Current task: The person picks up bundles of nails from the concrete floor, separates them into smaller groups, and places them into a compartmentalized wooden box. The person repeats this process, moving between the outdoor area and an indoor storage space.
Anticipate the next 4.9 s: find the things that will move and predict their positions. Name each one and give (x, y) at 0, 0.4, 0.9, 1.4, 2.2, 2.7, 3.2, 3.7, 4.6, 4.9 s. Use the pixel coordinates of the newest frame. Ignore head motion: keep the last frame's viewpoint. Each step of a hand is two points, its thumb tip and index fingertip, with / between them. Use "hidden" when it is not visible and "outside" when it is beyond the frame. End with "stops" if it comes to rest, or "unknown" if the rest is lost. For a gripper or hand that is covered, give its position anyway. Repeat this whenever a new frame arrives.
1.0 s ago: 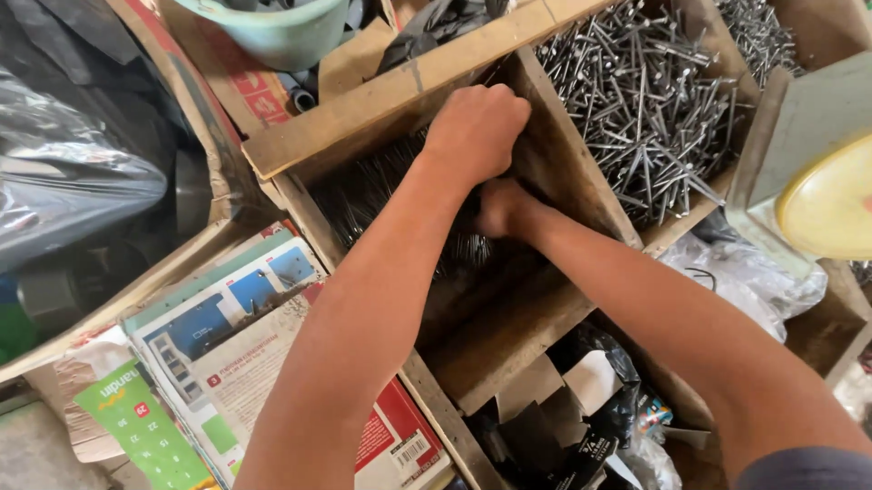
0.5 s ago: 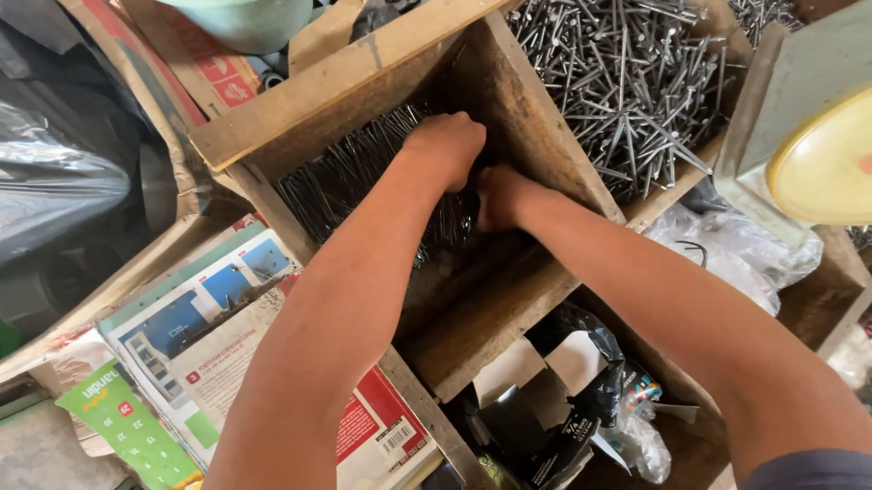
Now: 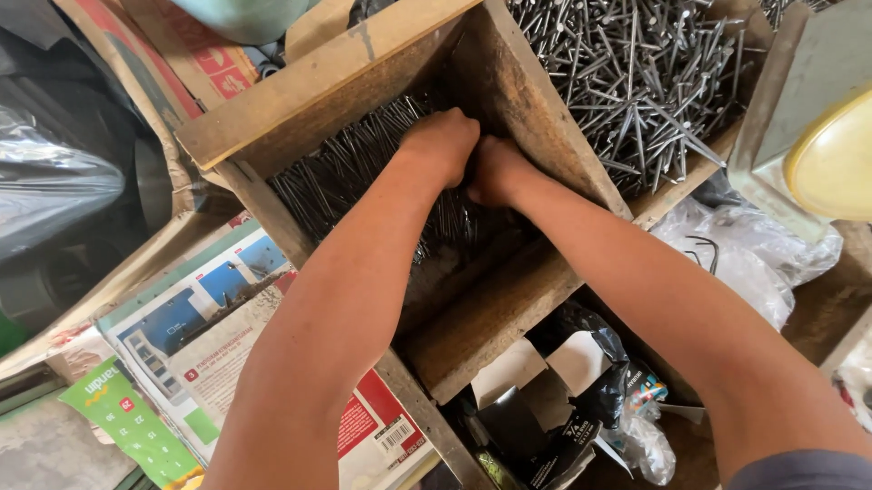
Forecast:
left hand: (443, 162)/(453, 158) (445, 155)/(454, 148) (444, 145)/(468, 134) (437, 148)/(456, 143) (444, 172)/(456, 172) (428, 103)/(445, 84) (429, 104)/(450, 92) (429, 98)/(451, 89) (445, 98)/(466, 86) (433, 105)/(455, 101)
right hand: (467, 192)/(481, 174) (472, 227)/(491, 220) (460, 244)/(477, 207) (483, 206)/(488, 231) (478, 235)/(500, 231) (436, 206)/(474, 191) (468, 192)/(477, 176) (476, 191)/(480, 187) (481, 244)/(482, 247) (494, 264)/(508, 271)

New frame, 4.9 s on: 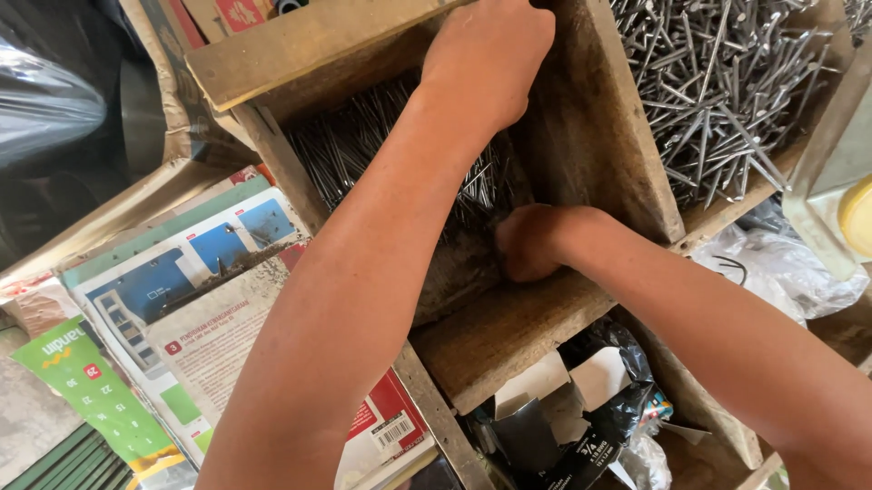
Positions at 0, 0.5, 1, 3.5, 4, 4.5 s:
left hand: (484, 77)/(510, 77) (529, 48)/(533, 54) (448, 221)/(453, 208) outside outside outside
right hand: (522, 262)/(533, 270) (510, 197)/(524, 180) (495, 154)/(493, 146) unknown

